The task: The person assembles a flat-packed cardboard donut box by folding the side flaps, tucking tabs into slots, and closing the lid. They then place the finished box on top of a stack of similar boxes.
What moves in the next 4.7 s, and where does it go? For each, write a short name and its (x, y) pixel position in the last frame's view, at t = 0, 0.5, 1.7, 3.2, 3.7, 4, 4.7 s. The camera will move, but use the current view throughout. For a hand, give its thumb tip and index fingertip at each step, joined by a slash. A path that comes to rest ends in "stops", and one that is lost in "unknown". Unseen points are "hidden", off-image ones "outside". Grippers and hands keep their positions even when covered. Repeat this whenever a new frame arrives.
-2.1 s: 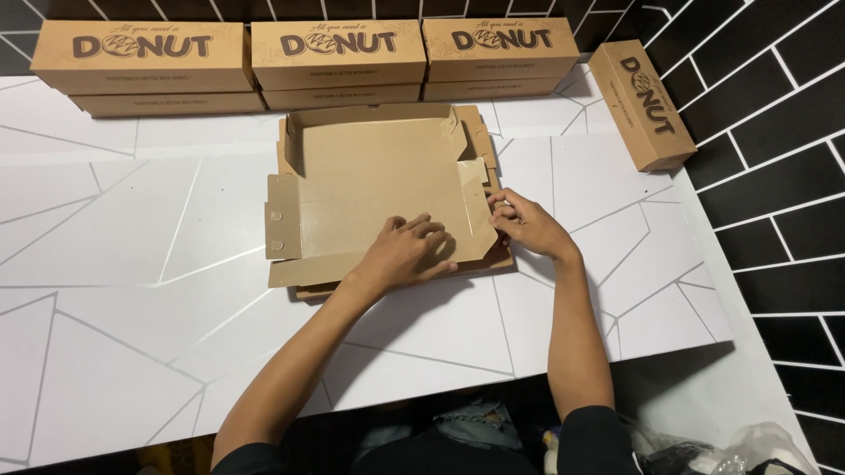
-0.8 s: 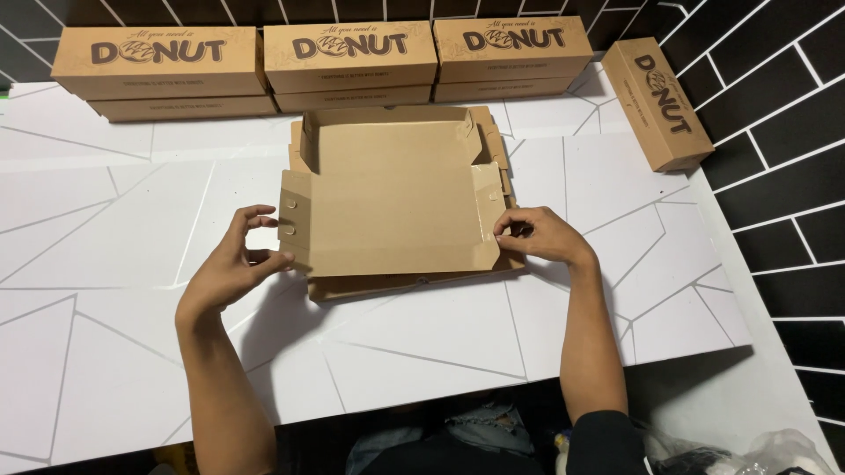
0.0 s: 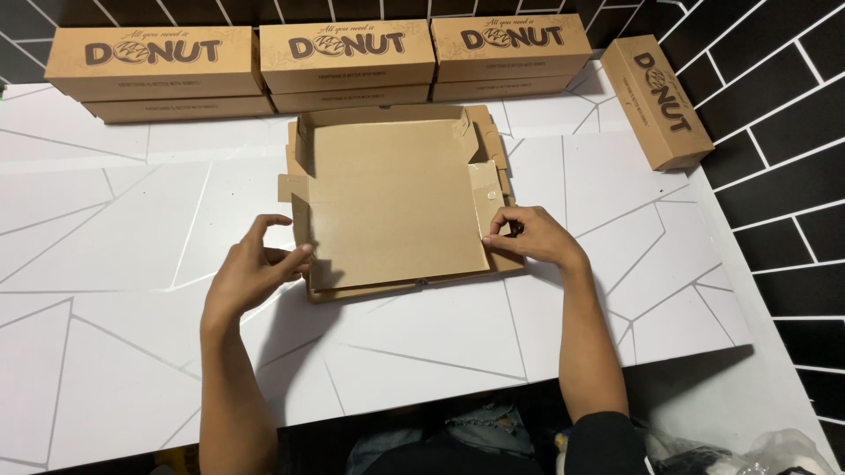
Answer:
cardboard donut box: (393, 198) (393, 183) (388, 175) stops
left hand: (315, 250)/(289, 225) (308, 276)/(307, 232) (319, 252)/(317, 244) (484, 228)/(475, 208) (475, 220)/(478, 212) stops
right hand: (488, 242)/(491, 237) (486, 265)/(489, 231) (494, 199)/(499, 192) (489, 211)/(493, 192) (485, 207)/(497, 193) (489, 203)/(491, 203) (483, 211)/(484, 205)

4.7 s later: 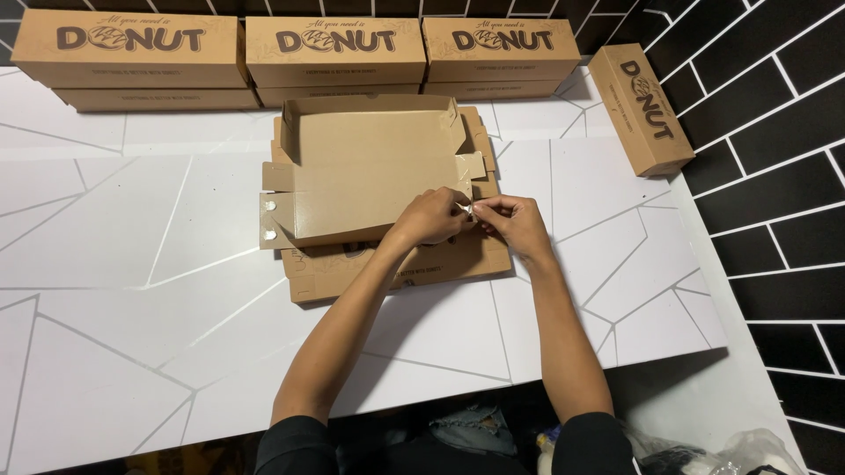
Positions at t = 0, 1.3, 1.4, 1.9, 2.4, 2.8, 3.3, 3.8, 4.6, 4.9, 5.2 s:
cardboard donut box: (376, 172) (384, 171) (383, 172) (384, 169) (390, 165) (394, 162) (397, 161) (397, 159) (396, 163) (398, 182) (400, 208)
left hand: (465, 219)/(470, 209) (358, 184)/(362, 172) (270, 192)/(267, 181) (277, 228)/(278, 218) (301, 226)/(302, 214) (312, 221)/(312, 211) (315, 220)/(314, 209) (317, 221)/(315, 209) (327, 236)/(318, 208) (327, 242)/(322, 219) (319, 242)/(313, 234)
right hand: (473, 212)/(473, 206) (480, 214)/(487, 208) (485, 205)/(494, 203) (303, 244)/(301, 228) (318, 229)/(324, 218) (331, 223)/(326, 217) (330, 223)/(327, 215) (326, 223)/(330, 215) (332, 233)/(323, 218) (330, 240)/(324, 241) (323, 264)/(311, 263)

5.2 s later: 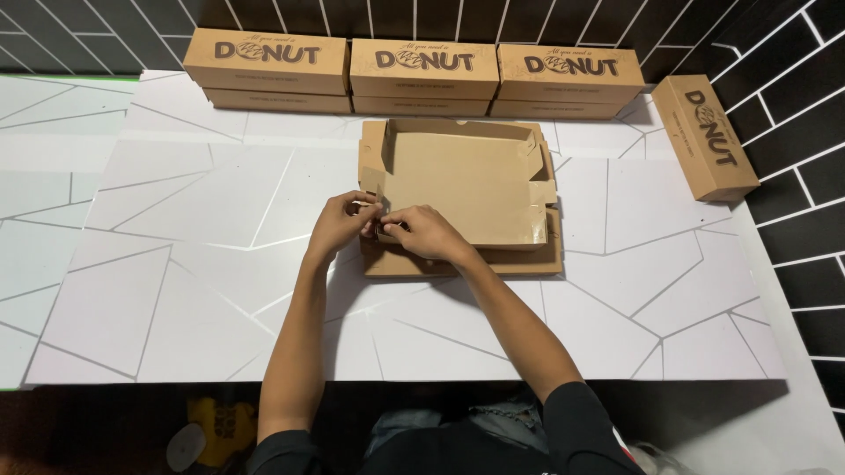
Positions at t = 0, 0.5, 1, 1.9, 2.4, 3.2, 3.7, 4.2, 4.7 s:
cardboard donut box: (462, 183) (448, 189) (450, 175) (441, 179) (440, 183) (439, 182) (443, 179) stops
left hand: (381, 210)/(375, 203) (367, 199)/(360, 197) (371, 187)/(355, 172) (350, 200)/(353, 178) (351, 195)/(355, 176) (354, 195)/(355, 171) (360, 198)/(356, 163) (364, 199)/(351, 152) (359, 201)/(348, 155)
right hand: (387, 229)/(375, 227) (526, 183)/(544, 167) (540, 191)/(547, 166) (529, 190)/(520, 169) (540, 173)/(535, 164) (517, 174)/(521, 168) (525, 174)/(530, 174) (523, 170)/(539, 156) (513, 180)/(531, 149)

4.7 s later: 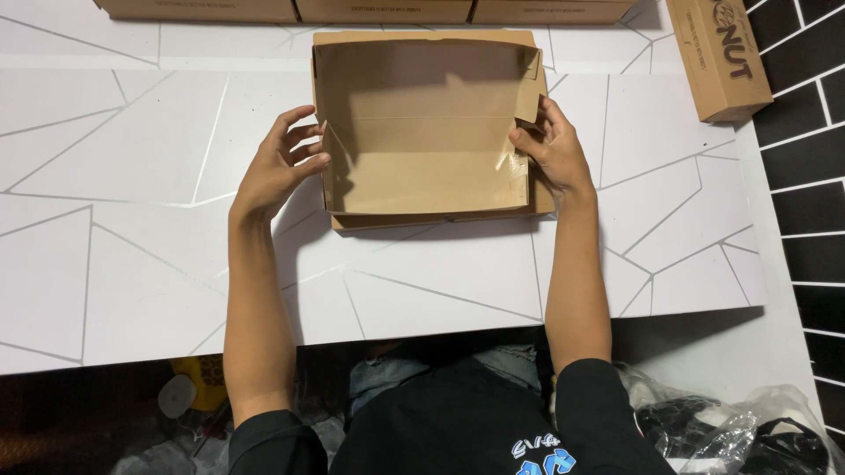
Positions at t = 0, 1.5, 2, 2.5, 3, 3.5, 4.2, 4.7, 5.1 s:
cardboard donut box: (426, 129) (431, 135) (441, 145) stops
left hand: (328, 165)/(311, 110) (342, 169)/(338, 123) (355, 179)/(336, 120) (343, 168)/(333, 148) (328, 156)/(322, 135) (327, 156)/(315, 137) (338, 155)/(321, 147) stops
right hand: (501, 134)/(521, 96) (523, 105)/(541, 96) (330, 154)/(366, 173) (361, 171)/(363, 183) (356, 160)/(357, 169) (354, 162)/(352, 160) (352, 158)/(357, 166) (350, 166)/(352, 171) (349, 164)/(347, 171)

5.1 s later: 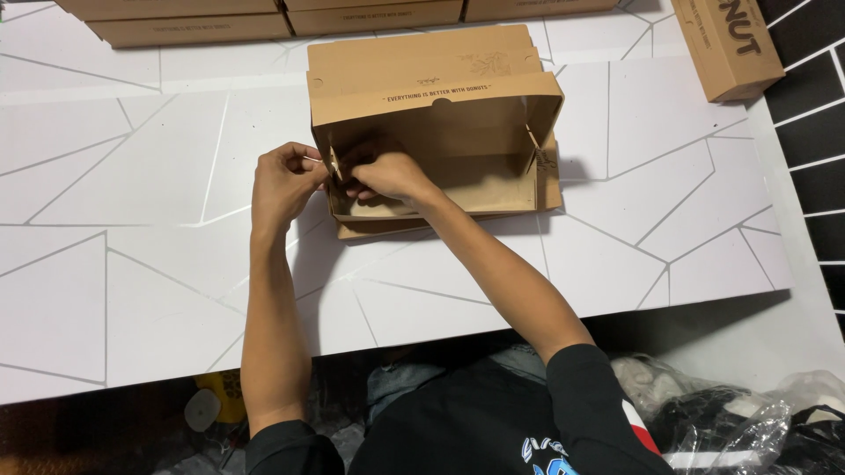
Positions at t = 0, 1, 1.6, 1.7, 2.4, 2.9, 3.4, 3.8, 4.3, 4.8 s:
cardboard donut box: (436, 149) (432, 152) (431, 156) (431, 153) (429, 148) (438, 169) (424, 148) (423, 160) (432, 162) (434, 161)
left hand: (338, 166)/(321, 161) (337, 166)/(328, 165) (338, 172)/(331, 151) (338, 173)/(327, 138) (446, 199)/(444, 180) (458, 217)/(472, 181) (498, 174)/(525, 126) (516, 179)/(525, 158) (528, 150)/(520, 126) (531, 170)/(518, 158)
right hand: (349, 175)/(347, 182) (353, 183)/(339, 168) (338, 189)/(355, 188) (341, 188)/(357, 188) (448, 119)/(439, 111) (536, 183)/(542, 175) (527, 154)/(528, 144) (529, 158)/(529, 147) (536, 151)/(527, 138) (529, 149)/(525, 133)

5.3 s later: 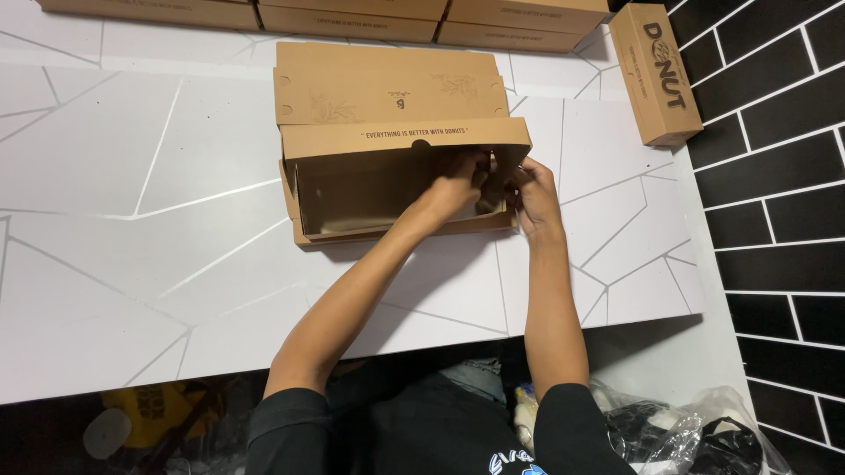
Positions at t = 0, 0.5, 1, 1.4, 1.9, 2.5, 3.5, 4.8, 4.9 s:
left hand: (490, 183)/(485, 150) (499, 171)/(490, 151) (499, 165)/(495, 144) (494, 173)/(493, 149) (469, 213)/(477, 192) (300, 166)/(303, 139) (318, 199)/(323, 143) (316, 215)/(324, 161) (317, 217)/(326, 163)
right hand: (502, 172)/(499, 163) (499, 169)/(500, 166) (494, 180)/(497, 173) (497, 184)/(501, 170) (489, 188)/(498, 170) (511, 163)/(513, 139) (510, 185)/(515, 143) (502, 229)/(509, 177) (502, 225)/(509, 178)

